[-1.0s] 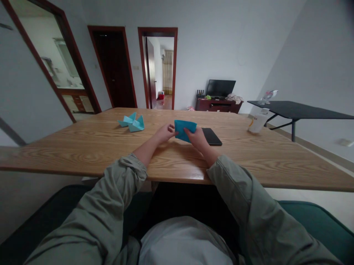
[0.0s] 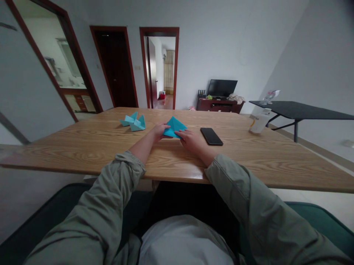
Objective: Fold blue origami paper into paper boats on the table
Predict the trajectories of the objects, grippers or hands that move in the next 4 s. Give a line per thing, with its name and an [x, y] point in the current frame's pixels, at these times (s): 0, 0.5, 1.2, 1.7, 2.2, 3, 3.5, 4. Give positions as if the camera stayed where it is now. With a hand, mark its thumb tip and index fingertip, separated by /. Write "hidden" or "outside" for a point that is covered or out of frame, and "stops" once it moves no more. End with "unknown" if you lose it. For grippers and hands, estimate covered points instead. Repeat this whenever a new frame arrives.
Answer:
bright blue origami paper: [174, 128] [177, 129] [178, 137] stops
left hand: [172, 127]/[174, 124] [175, 125]/[175, 120] [174, 144]/[174, 145] [173, 137]/[177, 131] [177, 140]/[177, 141] [177, 139]/[176, 141] [190, 147]/[185, 141] [183, 151]/[178, 142]
right hand: [181, 138]/[174, 132] [183, 135]/[179, 131] [182, 145]/[178, 140] [186, 136]/[184, 136] [186, 137]/[184, 137] [186, 137]/[183, 137] [186, 138]/[183, 137] [187, 136]/[186, 134]

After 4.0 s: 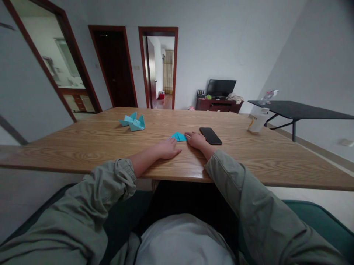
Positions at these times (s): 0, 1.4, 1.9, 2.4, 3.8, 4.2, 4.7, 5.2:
bright blue origami paper: [179, 137] hidden [185, 124] [181, 126] [179, 128] [178, 130] [178, 131] [177, 133]
left hand: [182, 150]/[177, 141] [175, 121]/[172, 116] [184, 133]/[184, 123] [180, 133]/[181, 120] [178, 129]/[174, 121] [180, 136]/[179, 129] [179, 136]/[178, 133] [180, 134]/[178, 133]

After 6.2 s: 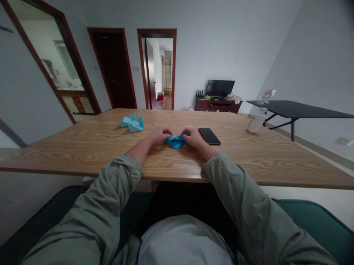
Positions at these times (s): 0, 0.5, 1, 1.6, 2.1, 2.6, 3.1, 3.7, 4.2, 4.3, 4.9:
left hand: [170, 136]/[172, 136] [167, 138]/[169, 137] [169, 141]/[171, 138] [169, 142]/[171, 136] [169, 142]/[173, 136] [173, 145]/[173, 140] [173, 148]/[172, 140] [173, 147]/[172, 140] [173, 143]/[172, 135] [171, 142]/[172, 132] [163, 138]/[168, 134]
right hand: [183, 137]/[182, 136] [184, 141]/[182, 137] [180, 139]/[184, 136] [180, 135]/[185, 137] [183, 136]/[180, 133] [174, 141]/[178, 141] [175, 138]/[178, 140] [176, 139]/[177, 140] [179, 133]/[177, 136] [179, 134]/[178, 136] [183, 131]/[182, 135]

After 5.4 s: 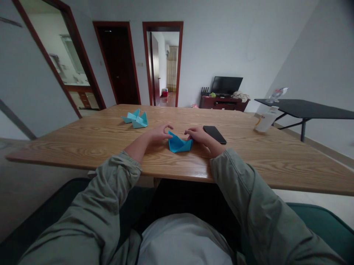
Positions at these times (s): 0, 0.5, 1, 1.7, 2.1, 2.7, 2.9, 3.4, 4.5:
bright blue origami paper: [180, 144] [173, 138] [179, 137] [181, 135] [179, 134] [179, 133] [180, 130] [176, 130] [175, 131]
light blue paper boat: [140, 121] [140, 121] [140, 121] [140, 121] [140, 121] [140, 121] [142, 121] [153, 122] [168, 117]
left hand: [172, 138]/[173, 130] [167, 131]/[169, 127] [169, 141]/[172, 137] [172, 142]/[176, 137] [173, 142]/[176, 142] [157, 125]/[158, 123] [142, 120]/[139, 113] [150, 125]/[151, 124] [158, 116]/[158, 116]
right hand: [186, 132]/[185, 135] [183, 137]/[184, 138] [184, 137]/[188, 137] [190, 135]/[185, 134] [189, 141]/[182, 140] [184, 140]/[181, 137] [181, 140]/[180, 135] [178, 139]/[177, 136] [178, 139]/[176, 140]

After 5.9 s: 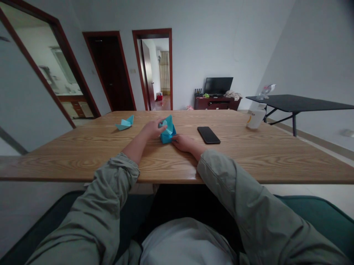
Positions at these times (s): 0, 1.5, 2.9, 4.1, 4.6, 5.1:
bright blue origami paper: [168, 136] [165, 140] [170, 140] [168, 139] [163, 139] [144, 126]
light blue paper boat: [167, 125] [166, 129] [169, 130] [133, 129] stops
light blue paper boat: [125, 124] [125, 124] [125, 124] [125, 124] [118, 123] [135, 104]
left hand: [166, 127]/[166, 118] [165, 125]/[166, 123] [170, 130]/[173, 127] [120, 120]/[114, 116] [117, 127]/[115, 127] [139, 116]/[138, 112]
right hand: [172, 142]/[170, 142] [169, 139]/[170, 137] [181, 131]/[182, 126] [180, 135]/[181, 129] [177, 140]/[180, 142] [163, 144]/[163, 143]

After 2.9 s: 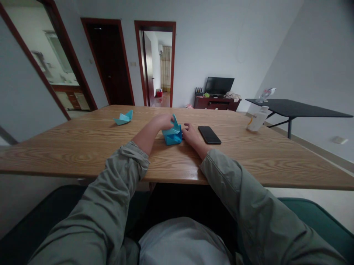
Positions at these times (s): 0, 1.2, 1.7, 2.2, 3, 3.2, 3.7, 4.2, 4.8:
bright blue origami paper: [174, 138] [173, 137] [169, 137] [150, 121] stops
light blue paper boat: [173, 127] [135, 124] stops
light blue paper boat: [124, 119] [124, 119] [118, 117] [139, 98] [177, 120] [179, 120] [179, 114] [171, 123] [178, 129]
left hand: [172, 127]/[175, 124] [119, 114]/[113, 109] [116, 121]/[114, 121] [140, 111]/[139, 106] [165, 119]/[165, 117] [171, 120]/[166, 109] [173, 117]/[166, 110] [171, 120]/[170, 119] [176, 126]/[169, 124]
right hand: [182, 129]/[184, 124] [181, 133]/[182, 127] [178, 138]/[181, 140] [164, 142]/[164, 141] [189, 120]/[183, 124] [187, 120]/[183, 123] [182, 126]/[181, 124] [183, 126]/[176, 125] [181, 130]/[181, 129]

